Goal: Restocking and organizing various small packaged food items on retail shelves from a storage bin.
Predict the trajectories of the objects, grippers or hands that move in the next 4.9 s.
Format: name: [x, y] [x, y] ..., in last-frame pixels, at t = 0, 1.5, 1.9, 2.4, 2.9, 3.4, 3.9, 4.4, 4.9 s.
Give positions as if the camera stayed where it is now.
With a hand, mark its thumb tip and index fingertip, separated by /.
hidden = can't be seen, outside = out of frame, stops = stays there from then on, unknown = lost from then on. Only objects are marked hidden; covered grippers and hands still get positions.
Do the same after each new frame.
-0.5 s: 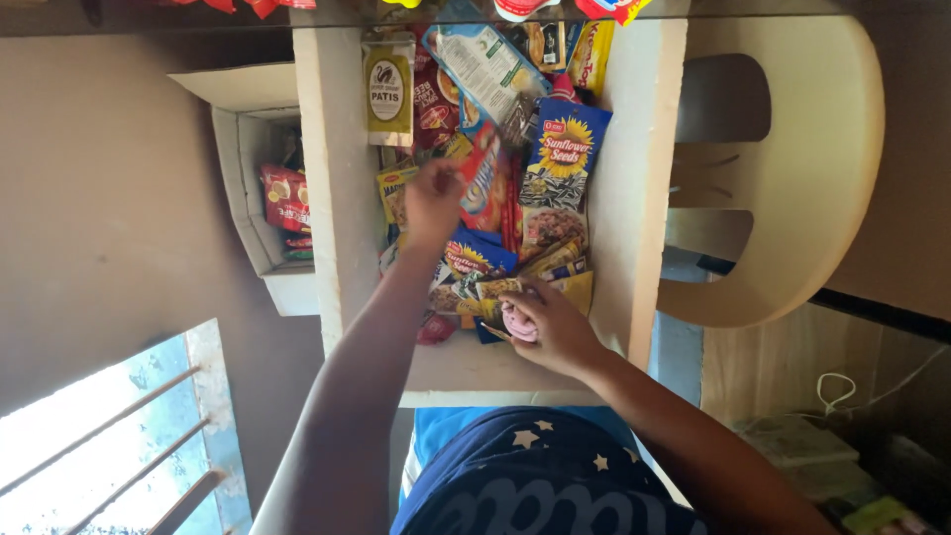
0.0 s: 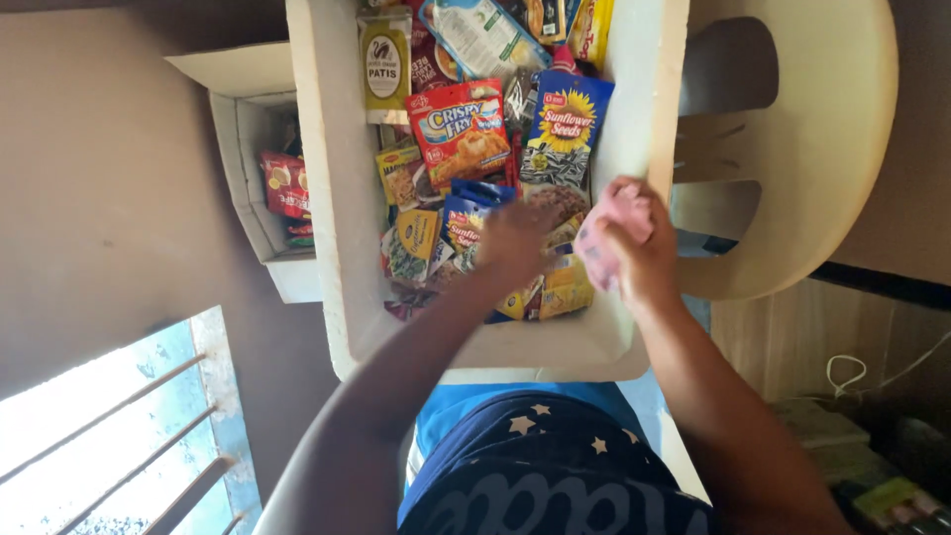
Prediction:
pink cloth: [612, 230] [577, 229] [516, 276] [520, 257] [579, 248] [567, 206] [493, 278] [557, 239] [568, 238]
orange packet: hidden hidden hidden hidden hidden [497, 262] [464, 248] [463, 265] [462, 269]
yellow oyster sauce sachet: hidden [494, 195] [488, 145] [488, 145] [488, 145] [488, 145] [488, 145] [488, 145] [493, 139]
yellow oyster sauce sachet: hidden [480, 242] [488, 251] [487, 222] [569, 191] hidden hidden hidden hidden
left hand: [559, 262]/[555, 209] [470, 207]/[467, 176] [460, 271]/[473, 249] [435, 234]/[436, 220] [451, 241]/[442, 225] [476, 218]/[522, 212] [441, 183]/[501, 200] [493, 260]/[448, 233] [475, 154]/[444, 123]
right hand: [599, 227]/[619, 191] [558, 235]/[576, 193] [509, 291]/[501, 260] [531, 260]/[515, 240] [565, 269]/[576, 219] [551, 199]/[573, 164] [466, 288]/[465, 261] [544, 251]/[561, 224] [550, 246]/[559, 218]

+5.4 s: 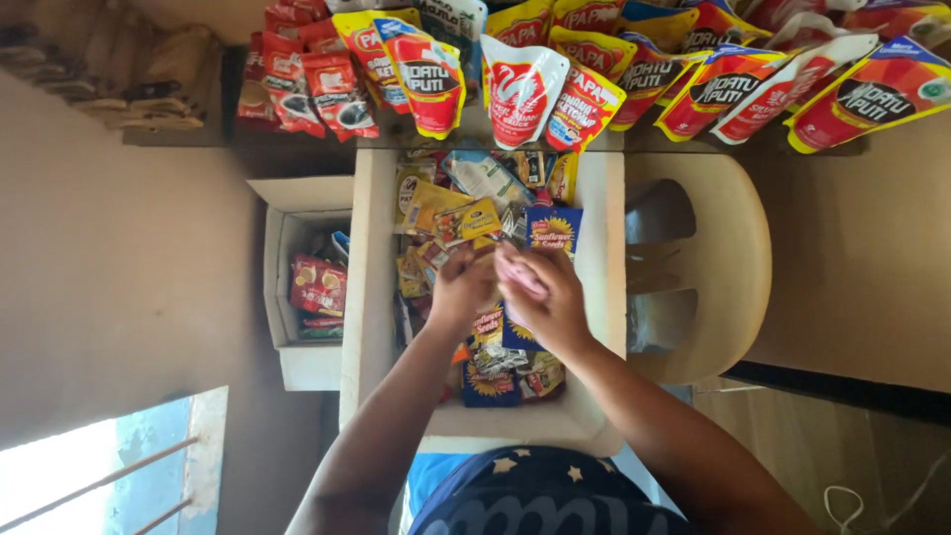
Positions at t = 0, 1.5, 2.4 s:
pink cloth: [520, 275] [505, 229] [469, 266]
yellow oyster sauce sachet: [487, 265] [444, 289] [439, 275]
left hand: [491, 260]/[492, 256] [386, 262]/[429, 249] [449, 251]/[462, 247]
right hand: [502, 287]/[507, 260] [506, 235]/[498, 226] [461, 272]/[458, 253]

